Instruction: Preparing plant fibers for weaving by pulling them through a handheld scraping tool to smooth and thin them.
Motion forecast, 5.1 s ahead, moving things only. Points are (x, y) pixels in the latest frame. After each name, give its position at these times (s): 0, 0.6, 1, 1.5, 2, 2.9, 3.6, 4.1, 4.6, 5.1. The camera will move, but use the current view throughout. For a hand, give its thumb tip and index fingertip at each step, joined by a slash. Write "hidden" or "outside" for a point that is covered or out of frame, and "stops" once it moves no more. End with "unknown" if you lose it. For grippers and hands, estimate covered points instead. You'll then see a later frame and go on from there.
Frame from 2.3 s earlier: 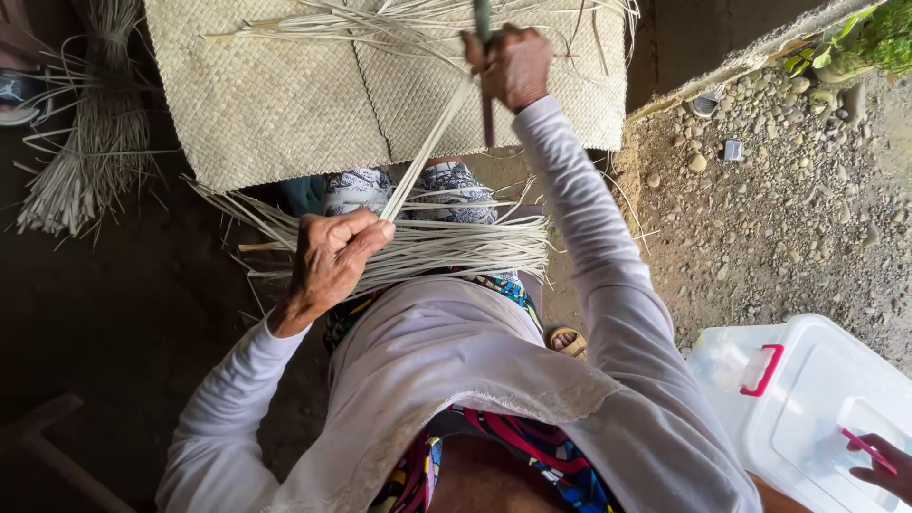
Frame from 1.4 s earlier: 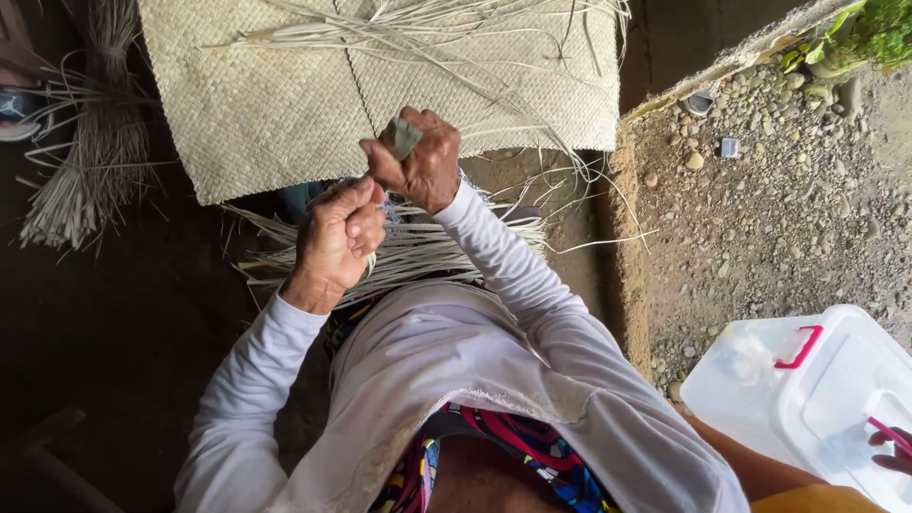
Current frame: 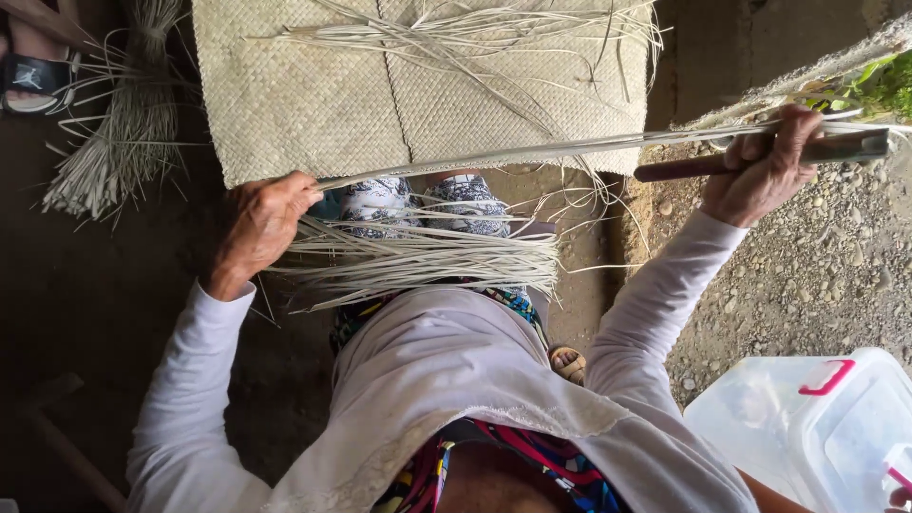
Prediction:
green and reddish-brown scraping tool: (762, 158) (485, 187) (474, 182) (450, 167) (446, 168) (649, 79) (411, 149) (569, 97) (614, 119) (477, 166)
small bunch of pale fiber strips: (534, 152) (443, 149) (460, 145) (464, 141) (464, 163) (438, 137) (456, 139) (344, 118) (174, 164) (455, 167)
left hand: (321, 189)/(304, 203) (404, 191)/(409, 205) (426, 176)/(432, 190) (431, 158)/(408, 177) (428, 168)/(409, 190) (307, 199)/(310, 202) (373, 184)/(373, 204) (83, 204)/(88, 228) (113, 29)/(148, 51) (448, 164)/(433, 184)
right hand: (802, 114)/(787, 124) (459, 151)/(443, 166) (435, 153)/(442, 170) (435, 153)/(433, 142) (414, 153)/(441, 168) (649, 35)/(651, 60) (392, 128)/(415, 143) (576, 52)/(586, 89) (638, 75)/(612, 108) (471, 132)/(479, 156)

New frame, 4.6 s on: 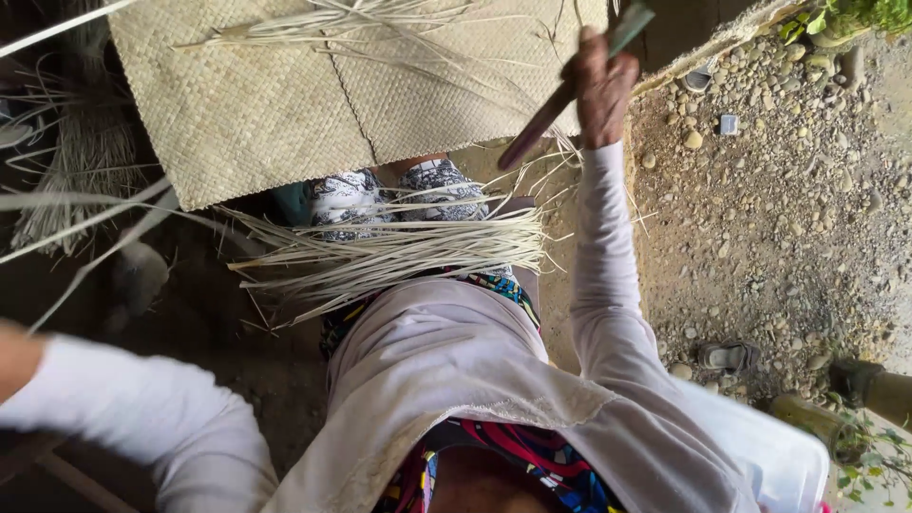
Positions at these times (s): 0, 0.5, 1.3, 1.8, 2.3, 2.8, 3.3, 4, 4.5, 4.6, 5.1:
green and reddish-brown scraping tool: (574, 87) (433, 161) (664, 199) (598, 132) (496, 182) (450, 143) (472, 144) (439, 153) (418, 158) (417, 153) (425, 159)
small bunch of pale fiber strips: (93, 217) (409, 166) (434, 238) hidden hidden hidden hidden hidden hidden hidden hidden
small bunch of pale fiber strips: hidden hidden hidden hidden hidden (434, 110) (450, 120) (398, 106) (375, 88) (381, 88) (393, 93)
left hand: outside/(30, 100) (401, 164)/(389, 187) (224, 285)/(218, 295) unknown
right hand: (591, 37)/(571, 75) (419, 126)/(434, 150) (666, 160)/(680, 192) (579, 113)/(575, 121) (457, 174)/(465, 190) (418, 108)/(419, 138) (440, 112)/(434, 134) (491, 35)/(494, 48) (379, 140)/(380, 150) (379, 133)/(381, 147) (383, 142)/(388, 155)

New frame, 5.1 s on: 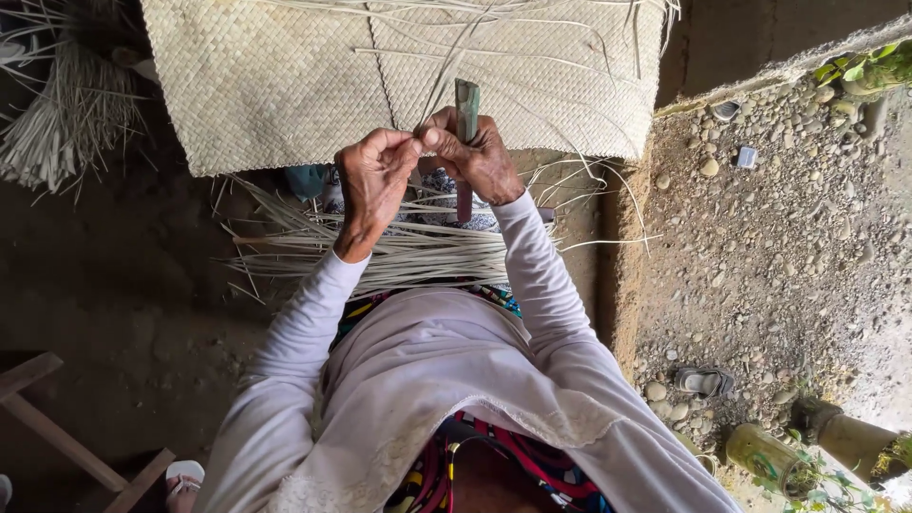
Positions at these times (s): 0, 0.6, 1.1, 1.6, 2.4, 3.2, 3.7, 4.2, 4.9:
green and reddish-brown scraping tool: (466, 151) (470, 156) (473, 159) (467, 165) (461, 169) (447, 178) (464, 162) (465, 171) (468, 177)
small bunch of pale fiber strips: (443, 74) (454, 87) (459, 93) (460, 91) (456, 88) (455, 84) (459, 83) (459, 94) (471, 100)
left hand: (419, 145)/(416, 144) (429, 157)/(417, 151) (418, 160)/(418, 164) (427, 155)/(424, 155) (417, 166)/(415, 165) (412, 168)/(413, 167) (438, 167)/(427, 165) (409, 143)/(416, 158) (419, 147)/(419, 169)
right hand: (425, 126)/(427, 141) (428, 137)/(440, 154) (431, 135)/(444, 156) (431, 145)/(440, 163) (424, 153)/(431, 166) (420, 156)/(424, 167) (437, 125)/(440, 143) (434, 133)/(436, 157) (431, 144)/(434, 163)

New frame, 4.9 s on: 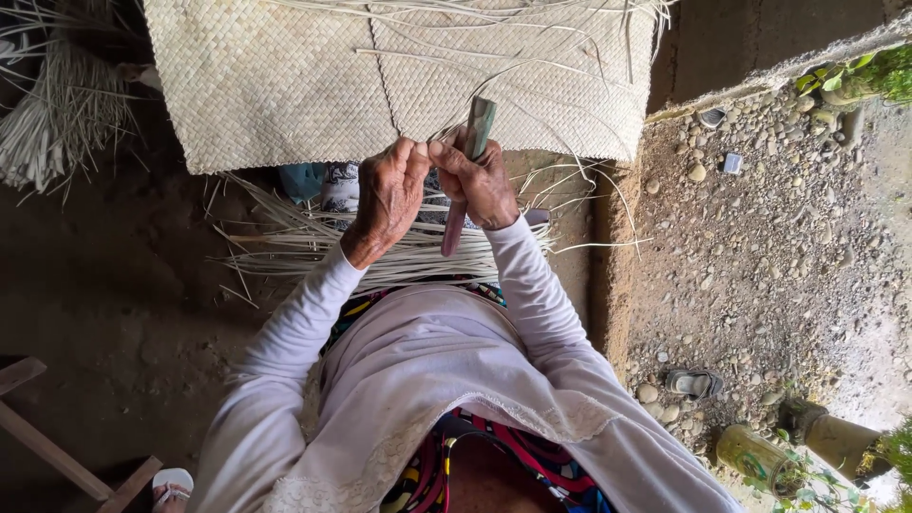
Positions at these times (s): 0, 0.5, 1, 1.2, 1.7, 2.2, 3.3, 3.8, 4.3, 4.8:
green and reddish-brown scraping tool: (466, 175) (478, 166) (468, 176) (464, 179) (462, 181) (477, 156) (452, 190) (459, 181) (479, 162) (495, 174)
small bunch of pale fiber strips: (470, 100) (490, 93) (490, 93) (486, 93) (470, 94) (470, 112) (454, 94) (458, 97) (473, 105) (479, 99)
left hand: (418, 145)/(418, 167) (430, 150)/(423, 159) (423, 149)/(421, 164) (423, 152)/(421, 167) (432, 170)/(427, 182) (435, 202)/(431, 210) (425, 167)/(423, 187) (431, 187)/(427, 206) (431, 175)/(430, 181) (399, 151)/(395, 171)
right hand: (431, 143)/(433, 162) (443, 140)/(450, 154) (434, 156)/(441, 157) (434, 158)/(437, 158) (435, 158)/(438, 159) (465, 117)/(473, 119) (428, 166)/(432, 165) (437, 152)/(440, 154) (462, 123)/(465, 130) (489, 128)/(468, 156)

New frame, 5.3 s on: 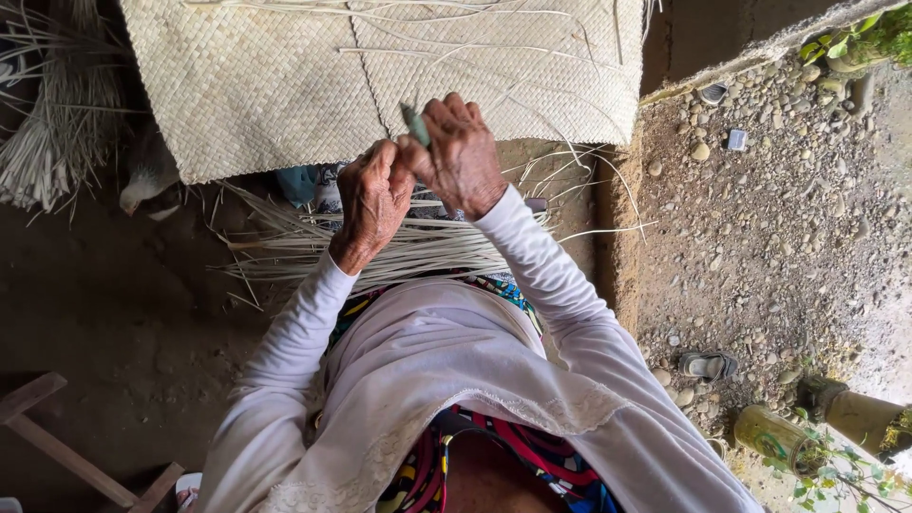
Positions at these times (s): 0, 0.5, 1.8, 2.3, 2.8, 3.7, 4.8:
green and reddish-brown scraping tool: (430, 154) (417, 149) (443, 119) (660, 52) (401, 171) (400, 166) (682, 26)
small bunch of pale fiber strips: (449, 88) (495, 128) (471, 111) (452, 142) (464, 97) (463, 104) (408, 126)
left hand: (401, 156)/(397, 171) (409, 167)/(401, 179) (412, 179)/(409, 198) (341, 209)/(346, 220) (372, 177)/(359, 202) (377, 178)/(376, 190) (298, 187)/(302, 195)
right hand: (404, 136)/(412, 117) (406, 141)/(423, 142) (424, 80)/(447, 104) outside/(666, 25) (367, 150)/(398, 152) (370, 148)/(400, 161) outside

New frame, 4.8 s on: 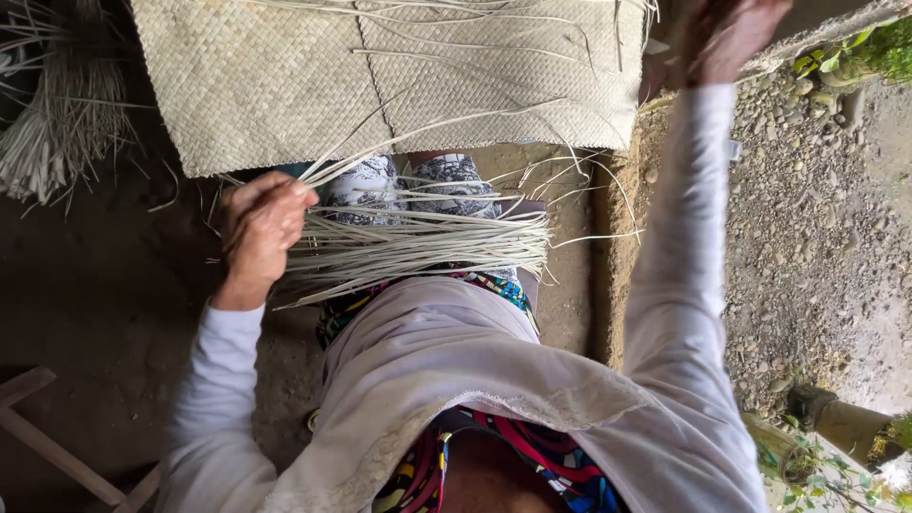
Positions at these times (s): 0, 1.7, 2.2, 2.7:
green and reddish-brown scraping tool: (681, 40) (586, 99) (430, 191) (403, 159)
small bunch of pale fiber strips: (413, 131) (456, 160) (473, 137) (453, 127)
left hand: (304, 188)/(307, 196) (332, 233)/(335, 250) (372, 209)/(353, 236) (375, 195)/(362, 224)
right hand: outside (577, 58)/(594, 93) (496, 174)/(425, 173) (374, 138)/(409, 125)

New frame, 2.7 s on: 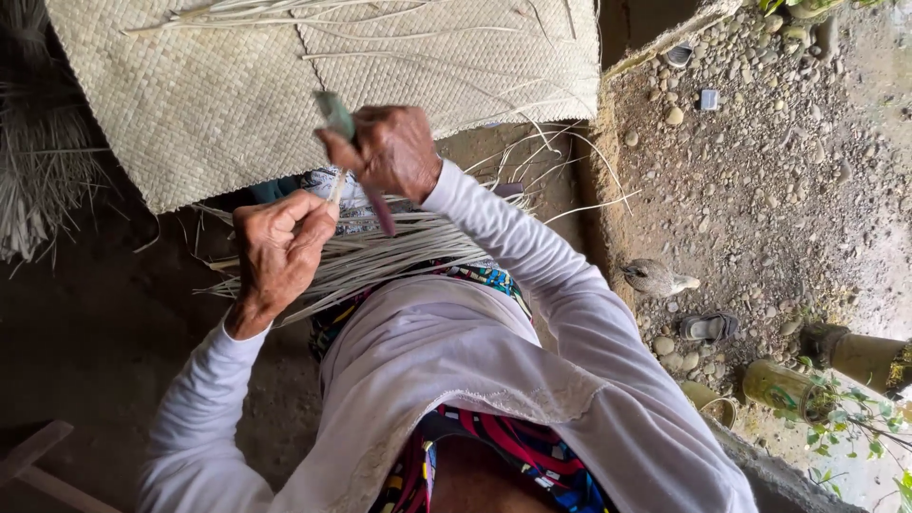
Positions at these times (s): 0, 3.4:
green and reddish-brown scraping tool: (356, 161) outside
small bunch of pale fiber strips: (399, 121) (403, 79)
left hand: (329, 203)/(321, 234) (345, 146)/(343, 160)
right hand: (321, 145)/(356, 126) outside

